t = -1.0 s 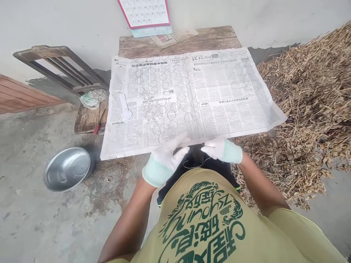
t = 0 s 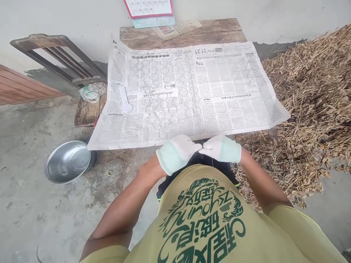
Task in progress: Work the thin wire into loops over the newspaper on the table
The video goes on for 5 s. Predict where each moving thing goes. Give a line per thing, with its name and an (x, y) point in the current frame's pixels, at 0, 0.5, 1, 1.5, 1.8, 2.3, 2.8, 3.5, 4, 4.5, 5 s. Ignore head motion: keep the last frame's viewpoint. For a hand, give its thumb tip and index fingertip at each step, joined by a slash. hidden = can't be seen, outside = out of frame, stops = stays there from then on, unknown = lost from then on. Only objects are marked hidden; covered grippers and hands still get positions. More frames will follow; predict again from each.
thin metal wire piece: (212, 161) (201, 151) (192, 154) (194, 160) (193, 161) (195, 156) (212, 150) (208, 169) (214, 167) (214, 167) (219, 148)
left hand: (196, 153)/(194, 156) (189, 146)/(188, 135) (185, 146)/(196, 143) (188, 152)/(198, 153) (187, 150)/(196, 153) (189, 145)/(197, 144) unknown
right hand: (200, 150)/(214, 153) (204, 132)/(216, 145) (200, 132)/(196, 130) (200, 131)/(199, 132) (201, 135)/(199, 137) (207, 145)/(202, 142) (220, 140)/(214, 132) (216, 146)/(211, 148) (217, 149)/(213, 152) (220, 143)/(216, 147) (226, 137)/(221, 136)

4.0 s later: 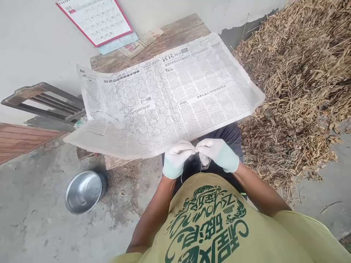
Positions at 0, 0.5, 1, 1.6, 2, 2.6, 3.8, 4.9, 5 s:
thin metal wire piece: (200, 168) (199, 168) (204, 147) (202, 146) (200, 143) (200, 141) (203, 137) (214, 153) (216, 157)
left hand: (194, 150)/(196, 151) (181, 142)/(186, 141) (202, 147)/(204, 152) (201, 144)/(195, 155) (195, 137)/(194, 151) (188, 133)/(186, 144) (191, 133)/(191, 147) (204, 141)/(200, 152) (207, 143)/(205, 152)
right hand: (200, 149)/(196, 153) (201, 143)/(199, 148) (208, 135)/(204, 134) (204, 141)/(199, 140) (206, 140)/(200, 139) (209, 138)/(205, 138) (212, 134)/(207, 133) (203, 137)/(195, 132) (200, 140)/(192, 136)

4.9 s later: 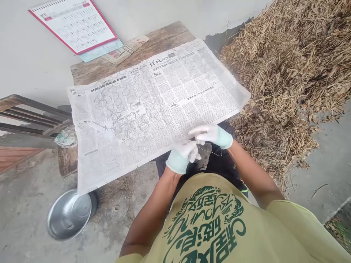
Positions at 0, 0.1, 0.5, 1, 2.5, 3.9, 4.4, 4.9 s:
thin metal wire piece: (210, 151) (212, 155) (216, 157) (215, 158) (201, 147) (197, 151) (197, 153) (196, 155)
left hand: (198, 140)/(196, 152) (202, 143)/(201, 152) (203, 147)/(199, 160) (205, 147)/(205, 156) (188, 143)/(194, 155) (183, 150)/(189, 155) unknown
right hand: (197, 137)/(189, 133) (194, 140)/(187, 137) (193, 142)/(191, 144) (195, 138)/(193, 143) (214, 130)/(205, 136) (202, 138)/(195, 135) (202, 142)/(195, 140) (201, 147)/(193, 145)

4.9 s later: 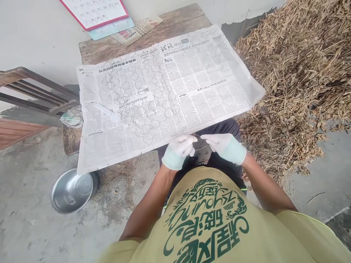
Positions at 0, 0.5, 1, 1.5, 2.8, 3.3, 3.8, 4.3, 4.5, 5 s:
thin metal wire piece: (202, 148) (201, 149) (203, 145) (200, 141) (201, 143) (201, 147) (202, 146) (200, 148) (200, 150) (204, 147)
left hand: (194, 137)/(196, 142) (196, 138)/(198, 140) (189, 141)/(183, 129) (196, 144)/(191, 133) (193, 141)/(195, 138) (191, 141)/(196, 137) (187, 134)/(194, 136) (191, 142)/(194, 143) (190, 140)/(195, 142) (194, 142)/(198, 142)
right hand: (208, 141)/(199, 138) (206, 143)/(198, 142) (212, 132)/(205, 130) (206, 133)/(199, 131) (208, 135)/(201, 133) (207, 140)/(200, 139) (208, 139)/(201, 137) (207, 141)/(199, 138) (206, 148)/(197, 145) (209, 140)/(202, 138)

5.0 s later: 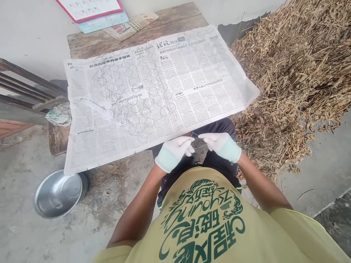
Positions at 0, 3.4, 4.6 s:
left hand: (190, 140)/(194, 141) (182, 160)/(185, 156) (175, 156)/(179, 151)
right hand: (204, 139)/(198, 137) (165, 94)/(173, 95) (174, 92)/(178, 94)

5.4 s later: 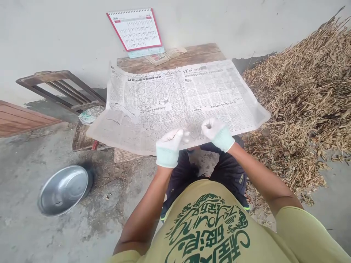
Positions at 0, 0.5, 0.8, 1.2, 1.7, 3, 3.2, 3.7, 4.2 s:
thin metal wire piece: (193, 131) (195, 138) (199, 141) (198, 143) (201, 146) (202, 150) (200, 148) (194, 151) (195, 153)
left hand: (183, 129)/(186, 129) (186, 137)/(187, 136) (195, 141)/(197, 143) (195, 146)/(197, 152) (200, 151)/(201, 156) (205, 160)/(205, 165) (205, 157)/(202, 164) (208, 167)/(200, 175) (208, 171)/(198, 176)
right hand: (203, 129)/(202, 133) (201, 130)/(200, 136) (200, 132)/(199, 138) (201, 132)/(200, 137) (202, 132)/(202, 137) (199, 133)/(199, 137) (206, 124)/(205, 128) (201, 148)/(200, 149) (202, 151)/(199, 152)

